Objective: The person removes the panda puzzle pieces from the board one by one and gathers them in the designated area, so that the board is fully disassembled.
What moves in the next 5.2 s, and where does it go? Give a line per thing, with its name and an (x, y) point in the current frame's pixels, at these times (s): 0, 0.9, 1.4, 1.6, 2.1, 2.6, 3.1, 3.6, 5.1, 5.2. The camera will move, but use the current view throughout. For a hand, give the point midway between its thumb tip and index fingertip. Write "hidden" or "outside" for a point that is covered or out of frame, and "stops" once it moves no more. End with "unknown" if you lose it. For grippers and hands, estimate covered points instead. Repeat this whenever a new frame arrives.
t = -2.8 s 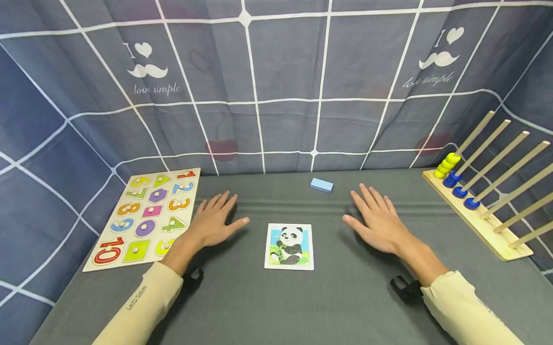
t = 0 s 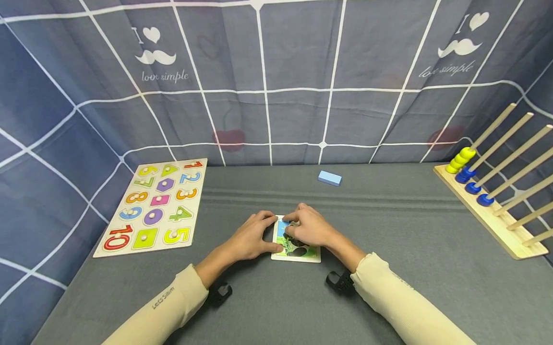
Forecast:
blue sky corner puzzle piece: (283, 225) (282, 225) (283, 224) (283, 224) (283, 223) (285, 223) (284, 224) (284, 224) (337, 218) (339, 220)
right hand: (282, 226) (285, 227) (285, 224) (284, 224) (283, 224) (284, 224) (284, 225) (283, 226) (337, 218) (340, 220)

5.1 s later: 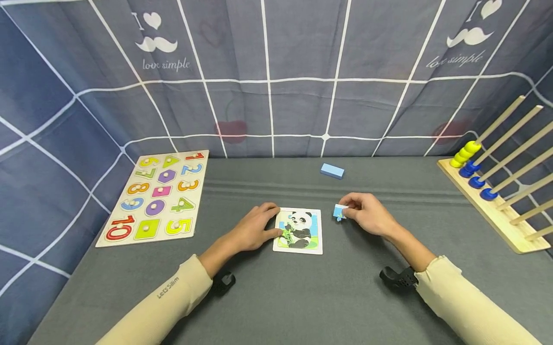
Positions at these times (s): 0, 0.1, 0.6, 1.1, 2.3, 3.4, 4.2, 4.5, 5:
right hand: (340, 212) (343, 214) (344, 218) (344, 218) (288, 217) (289, 219) (294, 216) (294, 216) (296, 211)

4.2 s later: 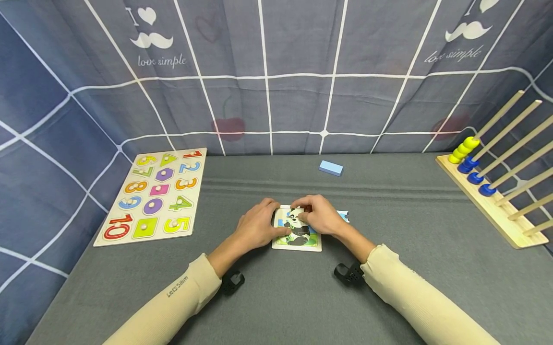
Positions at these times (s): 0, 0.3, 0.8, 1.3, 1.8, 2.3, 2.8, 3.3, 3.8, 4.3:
white panda head puzzle piece: (296, 213) (296, 213) (298, 209) (316, 209) (351, 215) (362, 217) stops
right hand: (294, 214) (293, 214) (295, 209) (316, 211) (350, 215) (361, 218) stops

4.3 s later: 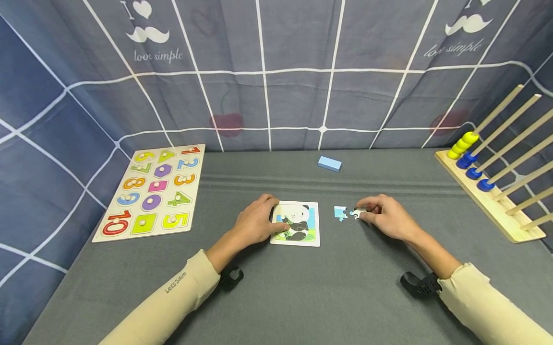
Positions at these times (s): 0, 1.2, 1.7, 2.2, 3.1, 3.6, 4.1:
right hand: (358, 212) (303, 217) (304, 218) (304, 218) (303, 210) (305, 209) (308, 206)

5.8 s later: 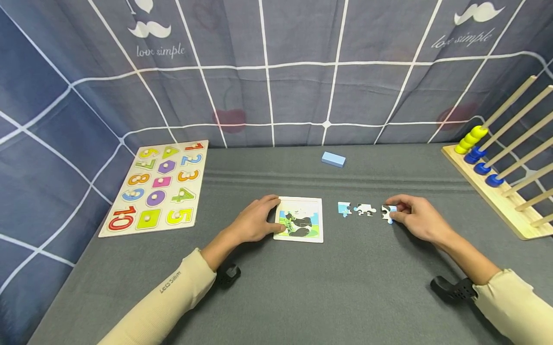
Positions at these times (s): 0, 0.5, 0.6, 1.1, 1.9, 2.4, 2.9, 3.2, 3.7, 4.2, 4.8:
right hand: (389, 211) (388, 211) (388, 211) (387, 210) (348, 212) (303, 220) (290, 217) stops

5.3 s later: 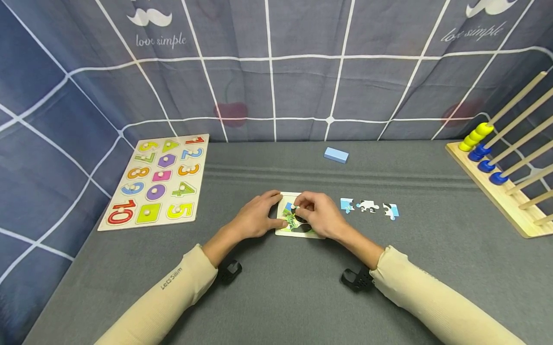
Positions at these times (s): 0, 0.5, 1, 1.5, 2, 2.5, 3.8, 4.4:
blue and green puzzle piece with panda paw: (291, 209) (303, 209) (336, 218) (347, 226) stops
right hand: (293, 211) (307, 209) (339, 218) (351, 226) (353, 224) (353, 224) (351, 227) (338, 215)

